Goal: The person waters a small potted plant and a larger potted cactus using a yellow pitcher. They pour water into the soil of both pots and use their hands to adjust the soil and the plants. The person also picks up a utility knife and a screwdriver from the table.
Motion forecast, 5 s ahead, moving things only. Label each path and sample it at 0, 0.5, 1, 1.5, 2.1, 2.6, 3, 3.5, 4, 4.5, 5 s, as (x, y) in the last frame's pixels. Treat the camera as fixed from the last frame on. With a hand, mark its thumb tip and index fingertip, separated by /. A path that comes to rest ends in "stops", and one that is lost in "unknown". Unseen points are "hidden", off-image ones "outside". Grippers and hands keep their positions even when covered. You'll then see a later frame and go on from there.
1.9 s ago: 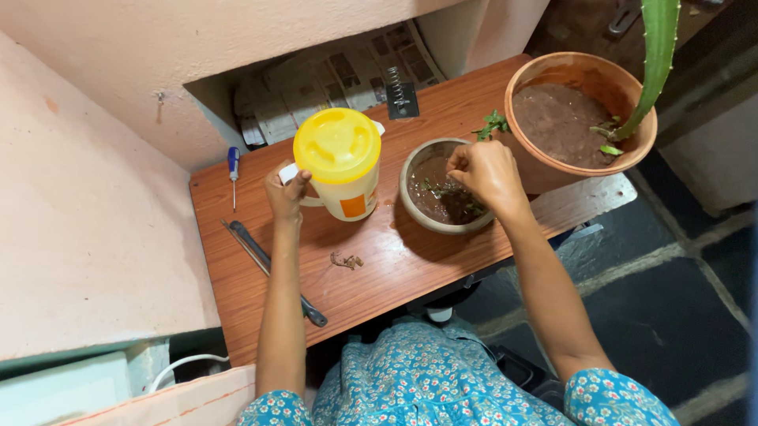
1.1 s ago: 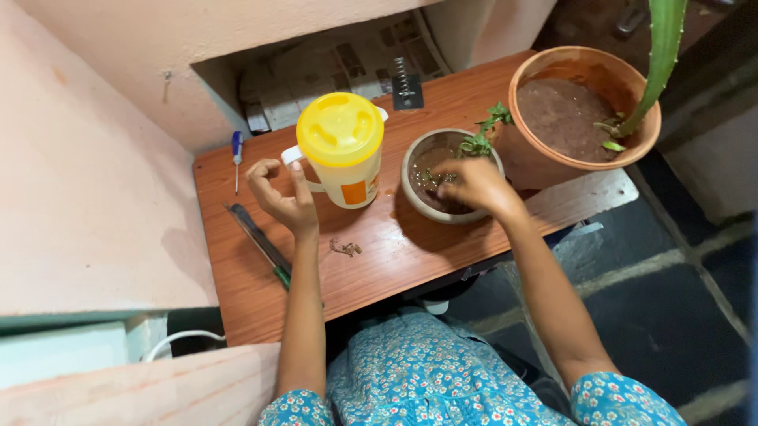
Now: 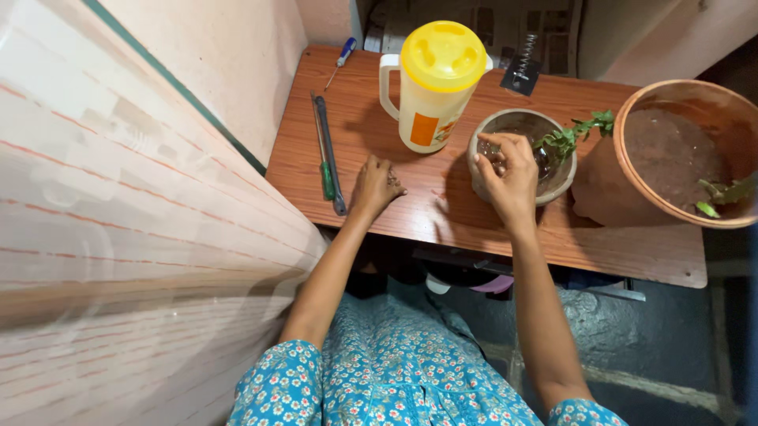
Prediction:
bunch of dried plant scraps: (394, 185) (385, 180) (377, 177) (382, 174) (395, 179) (378, 176) (391, 177) (371, 156) (373, 153) (429, 204) (489, 259)
left hand: (404, 193)/(390, 171) (404, 188)/(403, 179) (369, 160)/(367, 162) (385, 184)/(383, 171) (389, 183)/(389, 177) (390, 163)/(382, 165) (393, 188)/(394, 182) (373, 138)/(374, 141) (376, 142)/(374, 141) (496, 247)/(498, 255) (502, 241)/(501, 241)
right hand: (478, 156)/(483, 136) (469, 165)/(472, 146) (456, 172)/(462, 156) (454, 179)/(459, 164) (460, 187)/(463, 171) (460, 191)/(464, 176) (458, 195)/(462, 179) (453, 195)/(456, 179) (462, 213)/(465, 199) (495, 251)/(499, 237) (567, 301)/(578, 290)

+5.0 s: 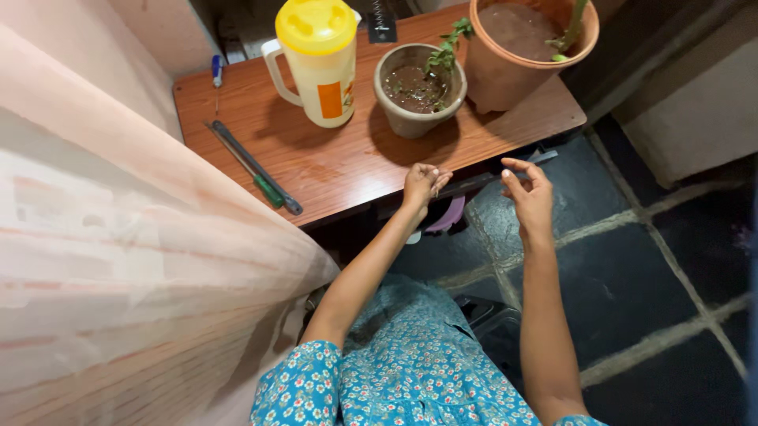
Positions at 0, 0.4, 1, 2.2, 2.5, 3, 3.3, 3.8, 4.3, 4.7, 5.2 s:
large terracotta-colored pot with cactus: (528, 33) (528, 33) (528, 33) (541, 20) (535, 30) (524, 27) stops
bunch of dried plant scraps: (432, 188) (411, 165) (427, 93) hidden hidden hidden hidden hidden hidden hidden hidden
left hand: (435, 167)/(434, 167) (412, 145)/(409, 140) (420, 74)/(428, 73) (507, 6)/(498, 10) (500, 15)/(488, 20) (489, 7)/(478, 15) (491, 7)/(480, 18) (497, 14)/(491, 45) (520, 66)/(529, 83) (553, 92)/(561, 105) (569, 137)/(578, 149)
right hand: (504, 173)/(506, 161) (498, 146)/(496, 136) (474, 97)/(472, 87) outside outside outside outside outside outside outside (676, 24)/(678, 15)

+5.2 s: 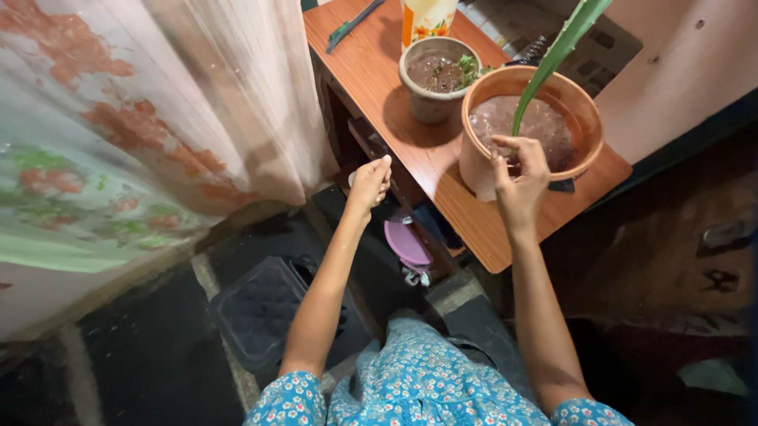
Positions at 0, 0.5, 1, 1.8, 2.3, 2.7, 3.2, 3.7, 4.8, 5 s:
large terracotta-colored pot with cactus: (529, 130) (529, 130) (511, 131) (515, 137) (515, 136) (514, 135) (528, 130) stops
left hand: (387, 157)/(385, 178) (444, 160)/(438, 179) (465, 135)/(456, 152) (475, 139)/(466, 157) (472, 136)/(466, 154) (475, 136)/(470, 153) (453, 124)/(452, 147) (488, 87)/(461, 108) (371, 6)/(373, 24) (366, 9)/(366, 20)
right hand: (496, 153)/(496, 138) (592, 176)/(605, 163) (587, 118)/(590, 110) (570, 91)/(561, 92) (570, 90)/(562, 90) (570, 91)/(562, 92) (604, 76)/(623, 59) (633, 56)/(651, 31) (412, 5)/outside (388, 5)/outside

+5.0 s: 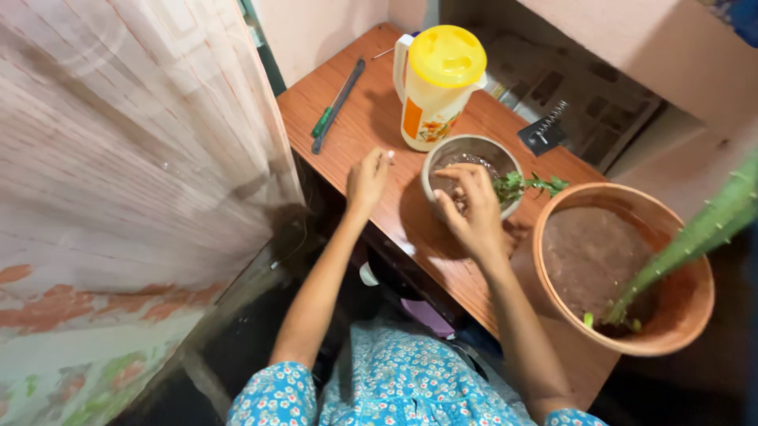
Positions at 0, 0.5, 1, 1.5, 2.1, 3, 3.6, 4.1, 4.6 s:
dark utility blade and green-handled screwdriver bunch: (338, 105) (356, 85) (368, 95) (370, 90) (372, 98) (416, 56) (480, 126) (497, 182) (527, 170)
small blue-handled screwdriver: (385, 52) (385, 52) (385, 52) (424, 20) (413, 47) (395, 26) (550, 83) (590, 166) (506, 203)
left hand: (387, 151)/(386, 158) (344, 88)/(326, 85) (355, 88)/(340, 87) (353, 76)/(340, 69) (353, 87)/(345, 87) (377, 54)/(379, 63) (428, 128)/(424, 137) (451, 200)/(452, 204) (472, 194)/(481, 192)
right hand: (439, 194)/(441, 173) (358, 136)/(361, 121) (367, 76)/(370, 68) (415, 26)/(418, 18) (414, 48)/(417, 38) (380, 13)/(387, 14) (532, 53)/(529, 56) (566, 131)/(569, 136) (484, 180)/(484, 175)

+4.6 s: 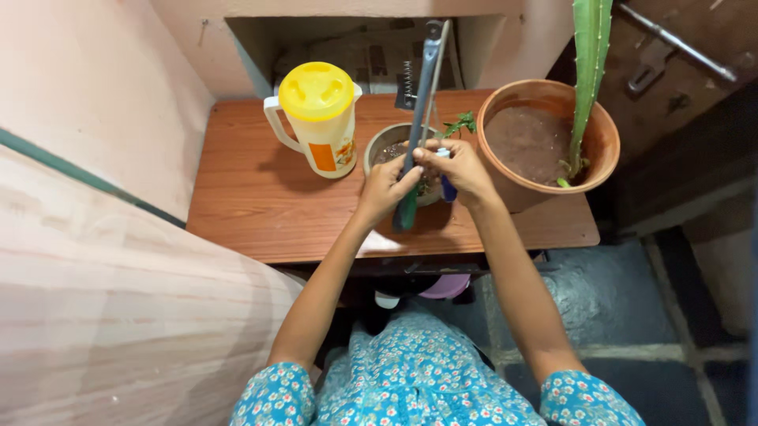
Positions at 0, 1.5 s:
dark utility blade and green-handled screwdriver bunch: (419, 128) (664, 231)
small blue-handled screwdriver: (444, 155) (654, 259)
left hand: (417, 171)/(419, 165) (599, 267)/(579, 273)
right hand: (419, 155)/(413, 152) (627, 242)/(623, 237)

